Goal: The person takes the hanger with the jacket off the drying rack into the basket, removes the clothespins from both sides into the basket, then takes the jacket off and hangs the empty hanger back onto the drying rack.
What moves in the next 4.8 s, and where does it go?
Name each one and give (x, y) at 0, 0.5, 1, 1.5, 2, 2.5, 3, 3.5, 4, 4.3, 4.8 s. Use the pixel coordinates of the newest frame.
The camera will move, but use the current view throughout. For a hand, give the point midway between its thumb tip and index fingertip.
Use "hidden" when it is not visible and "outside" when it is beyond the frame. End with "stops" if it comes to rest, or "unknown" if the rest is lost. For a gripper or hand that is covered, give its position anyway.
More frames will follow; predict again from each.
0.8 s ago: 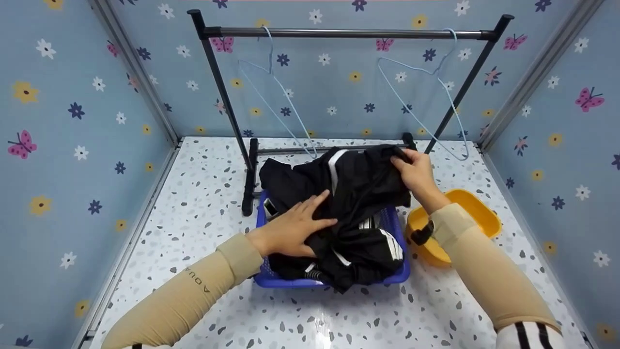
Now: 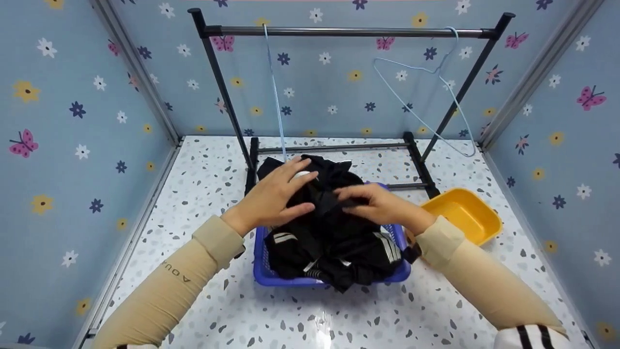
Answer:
black jacket with white stripes: (327, 221) (322, 219) (325, 219) (326, 219) (327, 220) (327, 220) (327, 220) (327, 219) (333, 222) (339, 231) (338, 237)
left hand: (310, 187) (312, 209) (315, 228) (317, 232) (301, 185) (284, 163) (297, 170) (298, 167) (316, 186) (329, 214) (323, 221)
right hand: (335, 201) (327, 235) (331, 254) (328, 257) stops

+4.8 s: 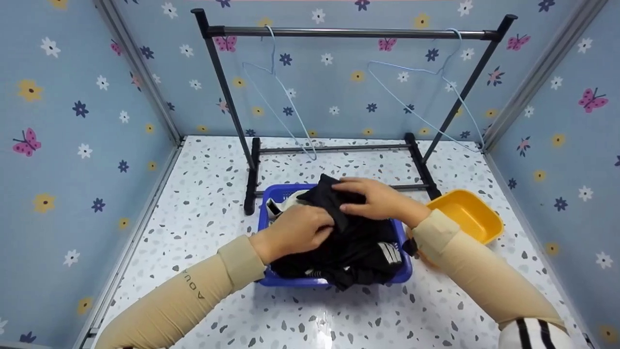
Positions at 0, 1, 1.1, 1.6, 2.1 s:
left hand: (324, 222) (320, 241) (319, 243) unknown
right hand: (331, 192) (342, 244) (341, 246) (339, 246) (338, 241)

